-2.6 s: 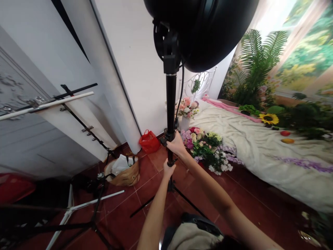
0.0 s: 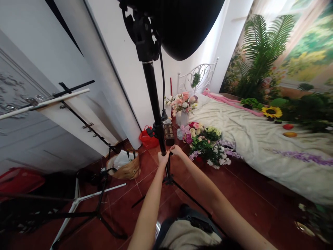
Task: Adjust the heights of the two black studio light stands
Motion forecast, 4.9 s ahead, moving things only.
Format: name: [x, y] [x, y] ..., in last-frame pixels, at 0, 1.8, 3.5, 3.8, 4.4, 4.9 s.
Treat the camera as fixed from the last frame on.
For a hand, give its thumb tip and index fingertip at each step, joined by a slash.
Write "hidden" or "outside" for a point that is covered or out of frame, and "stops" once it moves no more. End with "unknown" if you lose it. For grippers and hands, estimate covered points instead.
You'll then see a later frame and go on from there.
left hand: [169, 151]/[168, 154] [169, 153]/[168, 155] outside unknown
right hand: [170, 145]/[170, 144] [171, 161]/[173, 166] unknown

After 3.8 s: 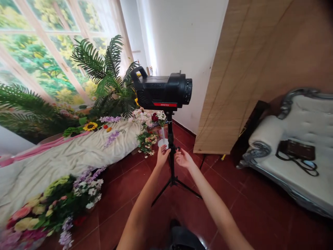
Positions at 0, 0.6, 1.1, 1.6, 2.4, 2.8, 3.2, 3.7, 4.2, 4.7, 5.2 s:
black light stand with ZHEYU studio light: [170, 131] [170, 129] [171, 130] [170, 129] [170, 128] [171, 126] [172, 118] [171, 113] [171, 117] stops
left hand: [170, 150]/[167, 146] [177, 139]/[175, 143] stops
right hand: [180, 150]/[179, 151] [179, 147]/[181, 148] [178, 150]/[178, 150] [177, 149]/[179, 153] [165, 142]/[171, 133] [166, 136]/[167, 134] [163, 126]/[167, 123] [162, 120]/[166, 117] [168, 129]/[172, 119] [180, 162]/[175, 156] [180, 153]/[174, 148]

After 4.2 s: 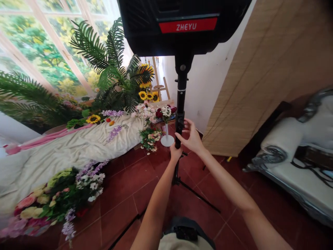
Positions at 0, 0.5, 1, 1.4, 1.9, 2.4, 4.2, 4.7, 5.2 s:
black light stand with ZHEYU studio light: [180, 117] [179, 116] [179, 116] [179, 115] [178, 116] [178, 116] [187, 119] [187, 119] hidden
right hand: [178, 135]/[183, 121] [188, 171]/[183, 164] [188, 160]/[182, 154] [187, 155]/[187, 150] [186, 151]/[190, 154] [187, 156]/[187, 155] [187, 153]/[187, 153] [146, 228]/[147, 243] outside

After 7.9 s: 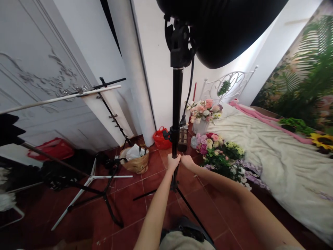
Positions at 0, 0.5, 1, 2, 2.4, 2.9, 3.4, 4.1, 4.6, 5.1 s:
black light stand with dome reflector lamp: [176, 117] [175, 116] [175, 116] [176, 116] [177, 113] [176, 136] [175, 144] stops

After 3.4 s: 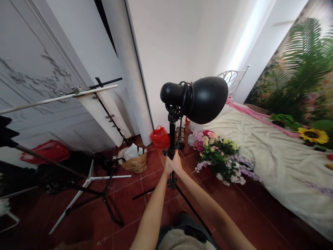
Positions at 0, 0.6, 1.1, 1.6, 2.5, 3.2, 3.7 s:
right hand: [168, 155]/[172, 149] [178, 167]/[178, 156] [181, 157]/[178, 152] [180, 153]/[179, 150] [180, 158]/[179, 154] [182, 159]/[178, 153] [180, 155]/[179, 158]

